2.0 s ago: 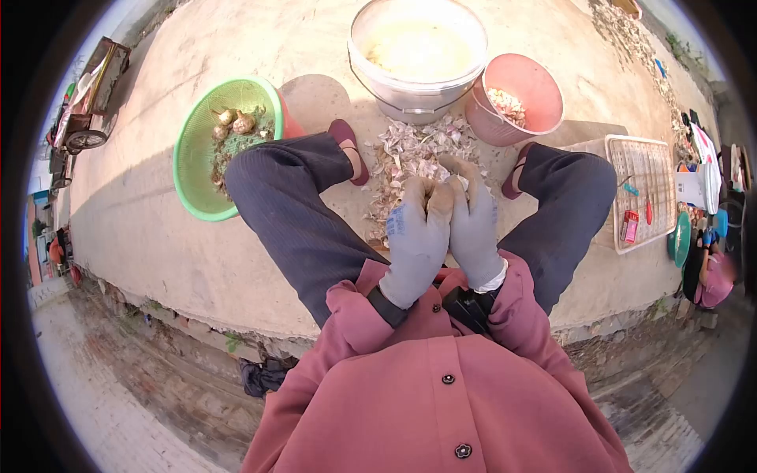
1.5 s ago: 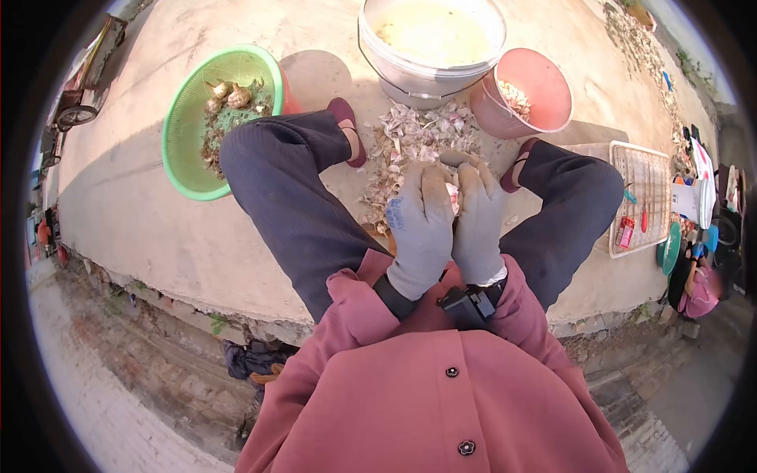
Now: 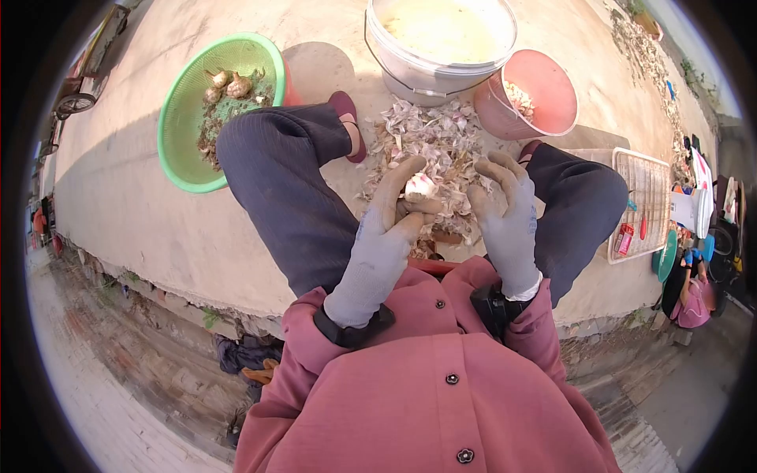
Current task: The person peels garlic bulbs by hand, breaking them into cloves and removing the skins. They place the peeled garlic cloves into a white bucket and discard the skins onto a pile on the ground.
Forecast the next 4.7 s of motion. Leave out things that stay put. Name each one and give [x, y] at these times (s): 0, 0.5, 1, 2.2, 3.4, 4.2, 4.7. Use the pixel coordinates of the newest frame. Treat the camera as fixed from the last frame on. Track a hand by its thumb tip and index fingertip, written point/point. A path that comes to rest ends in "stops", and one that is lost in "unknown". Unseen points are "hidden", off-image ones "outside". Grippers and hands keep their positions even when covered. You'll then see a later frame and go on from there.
partly peeled garlic piece: [419, 187] [431, 205] [439, 200] [448, 225] [441, 217] stops
left hand: [422, 220]/[420, 168] [423, 226]/[432, 177] [434, 229]/[436, 179] [442, 235]/[461, 201] [436, 217]/[436, 206] [435, 214]/[445, 205] [436, 220]/[439, 206]
right hand: [481, 188]/[486, 166] [444, 215]/[450, 198] [450, 231]/[455, 220] [466, 209]/[449, 231] [442, 232]/[447, 217] [459, 221]/[439, 208] [454, 221]/[443, 223]

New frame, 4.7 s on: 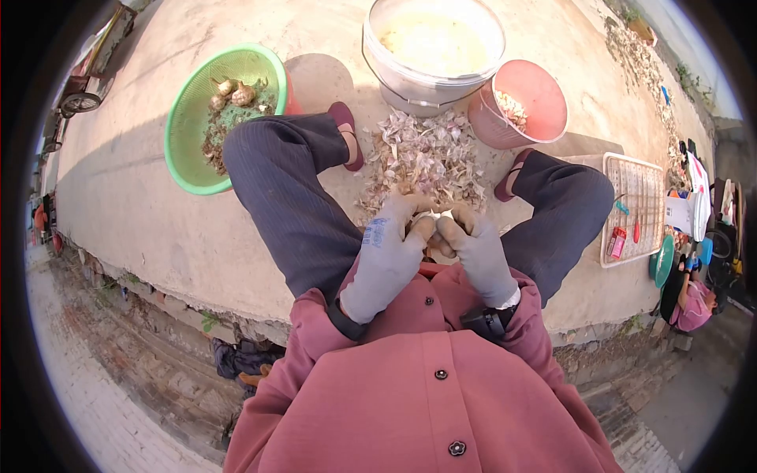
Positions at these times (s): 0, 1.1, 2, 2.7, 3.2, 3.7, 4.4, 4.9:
partly peeled garlic piece: [433, 216] [426, 215] [428, 223] [416, 192] [434, 205] [424, 205] [420, 212] [400, 179]
peeled garlic cloves: hidden [457, 224] [459, 227] [451, 236] [446, 242] [448, 243] [447, 234] [447, 228]
left hand: [423, 219]/[427, 206] [421, 218]/[426, 199] [426, 221]/[426, 208] [409, 201]/[412, 202] [422, 216]/[422, 213] [419, 220]/[413, 219] [415, 225]/[410, 225] [395, 183]/[396, 190]
right hand: [440, 220]/[430, 223] [431, 223]/[430, 216] [438, 223]/[432, 211] [455, 219]/[441, 222] [425, 241]/[428, 233] [424, 238]/[432, 235] [415, 241]/[422, 249] [448, 197]/[418, 228]

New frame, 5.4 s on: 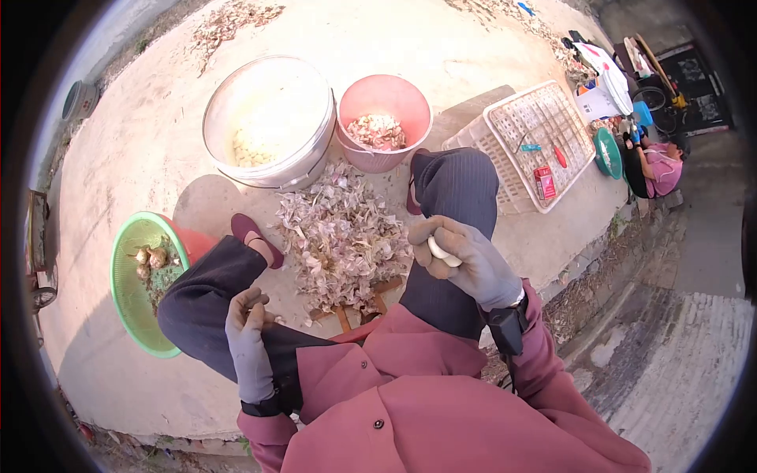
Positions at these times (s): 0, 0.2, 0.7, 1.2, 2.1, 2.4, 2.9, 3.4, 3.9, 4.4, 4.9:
peeled garlic cloves: [442, 251] [496, 244] [497, 240] [495, 239] [478, 219] [455, 224] [310, 292] [353, 300] [361, 306] [361, 304] [361, 310]
small garlic clove: [176, 262] [176, 262] [176, 262] [176, 262] [137, 275] [120, 280] [229, 300] [308, 303] [320, 320] [325, 316] [303, 320]
left hand: [258, 304]/[257, 289] [204, 323]/[213, 298] [180, 344]/[183, 298] [149, 352]/[164, 308] [173, 265]/[171, 258] [121, 280]/[124, 272] [220, 309]/[238, 267] [311, 308]/[306, 298] [317, 323]/[317, 309] [317, 321]/[314, 297] [304, 318]/[312, 304]
right hand: [440, 229]/[412, 234] [508, 228]/[481, 242] [507, 219]/[481, 232] [501, 216]/[492, 233] [480, 199]/[459, 206] [460, 199]/[440, 206] [285, 303]/[276, 292] [330, 308]/[321, 294] [340, 316]/[334, 311] [341, 312]/[335, 315] [339, 295]/[336, 306]

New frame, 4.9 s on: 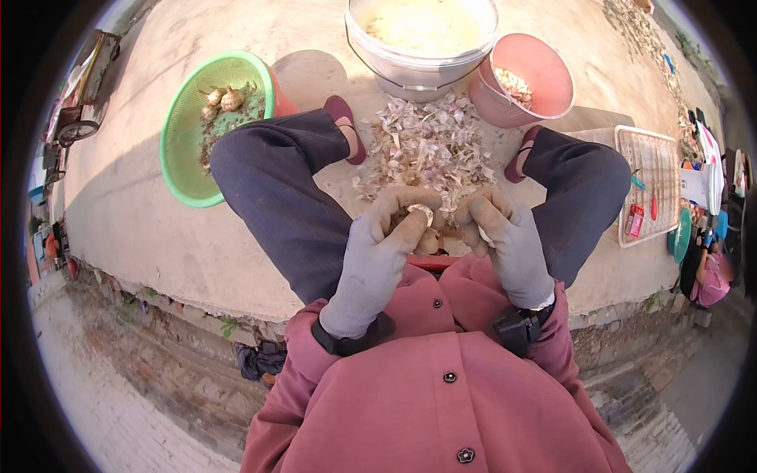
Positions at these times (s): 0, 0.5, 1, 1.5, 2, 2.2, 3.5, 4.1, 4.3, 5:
peeled garlic cloves: [485, 234] [473, 230] [462, 225] [460, 242] [451, 243] [451, 243] [450, 247] [472, 230] [465, 235] [486, 119]
small garlic clove: [421, 214] [408, 224] [424, 213] [440, 210] [432, 213] [432, 214] [434, 232] [450, 225] [445, 227] [475, 100]
left hand: [423, 211]/[434, 202] [403, 191]/[424, 217] [409, 194]/[422, 178] [429, 195]/[438, 172] [429, 224]/[430, 205] [424, 216]/[426, 207] [421, 214]/[416, 211] [420, 233]/[422, 210] [429, 238]/[427, 218] [190, 99]/[199, 90]
right hand: [471, 207]/[458, 217] [445, 226]/[439, 222] [430, 225]/[438, 209] [447, 212]/[429, 210] [440, 214]/[426, 226] [440, 219]/[427, 225] [442, 220]/[425, 225] [454, 239]/[441, 210] [449, 241]/[440, 206] [480, 97]/[458, 94]

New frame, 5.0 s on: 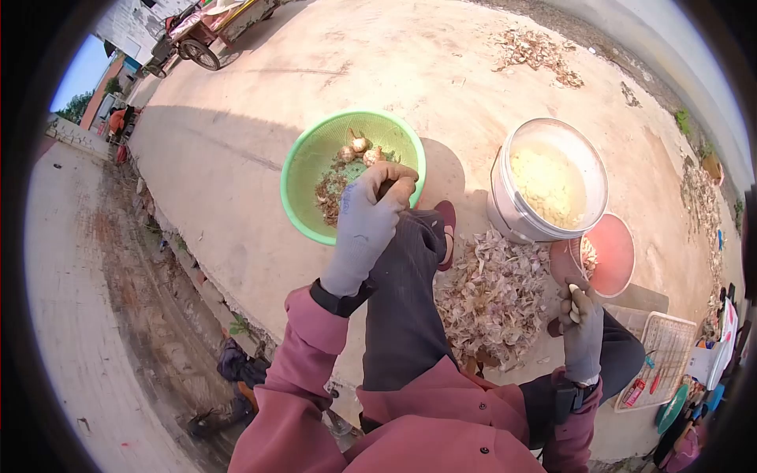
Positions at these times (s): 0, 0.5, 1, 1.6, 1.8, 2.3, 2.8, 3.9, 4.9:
large whole garlic bulb: [373, 156] [375, 155] [406, 131] [541, 328] [529, 337] [524, 355] [512, 353] [515, 329] [532, 322]
left hand: [408, 182]/[414, 177] [388, 157]/[384, 149] [405, 117]/[410, 114] [543, 354]/[553, 301] [530, 368]/[542, 308] [521, 371]/[545, 329] [511, 370]/[530, 333] [523, 336]/[525, 321] [552, 288]/[560, 294]
right hand: [579, 292]/[566, 281] [586, 239]/[575, 233] [543, 299]/[536, 288] [563, 331]/[556, 311] [546, 344]/[547, 325] [546, 360]/[548, 348] [536, 352]/[532, 344] [537, 335]/[532, 331] [581, 338]/[580, 320]

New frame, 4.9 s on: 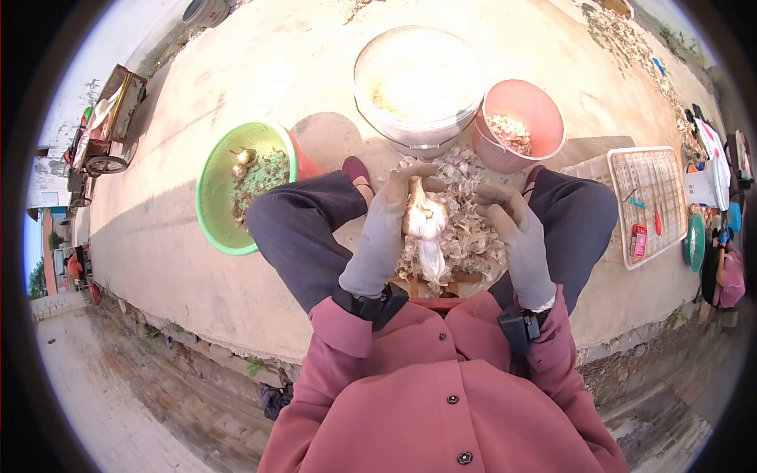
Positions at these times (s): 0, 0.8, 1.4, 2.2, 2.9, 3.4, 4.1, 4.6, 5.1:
large whole garlic bulb: [423, 218] [440, 262] [448, 260] [461, 234] [456, 230] [462, 237] [475, 239] [474, 241] [475, 249]
left hand: [397, 171]/[434, 173] [423, 237]/[457, 197] [444, 246]/[444, 229] [442, 237]/[438, 235] [434, 231]/[434, 234] [420, 224]/[435, 229] [405, 259]/[436, 228] [462, 256]/[438, 240] [462, 250]/[437, 267]
right hand: [492, 205]/[486, 188] [453, 235]/[443, 230] [456, 236]/[452, 231] [451, 238]/[455, 219] [458, 209]/[442, 216] [485, 212]/[453, 208] [496, 227]/[477, 204] [467, 241]/[468, 208] [485, 218]/[461, 216]

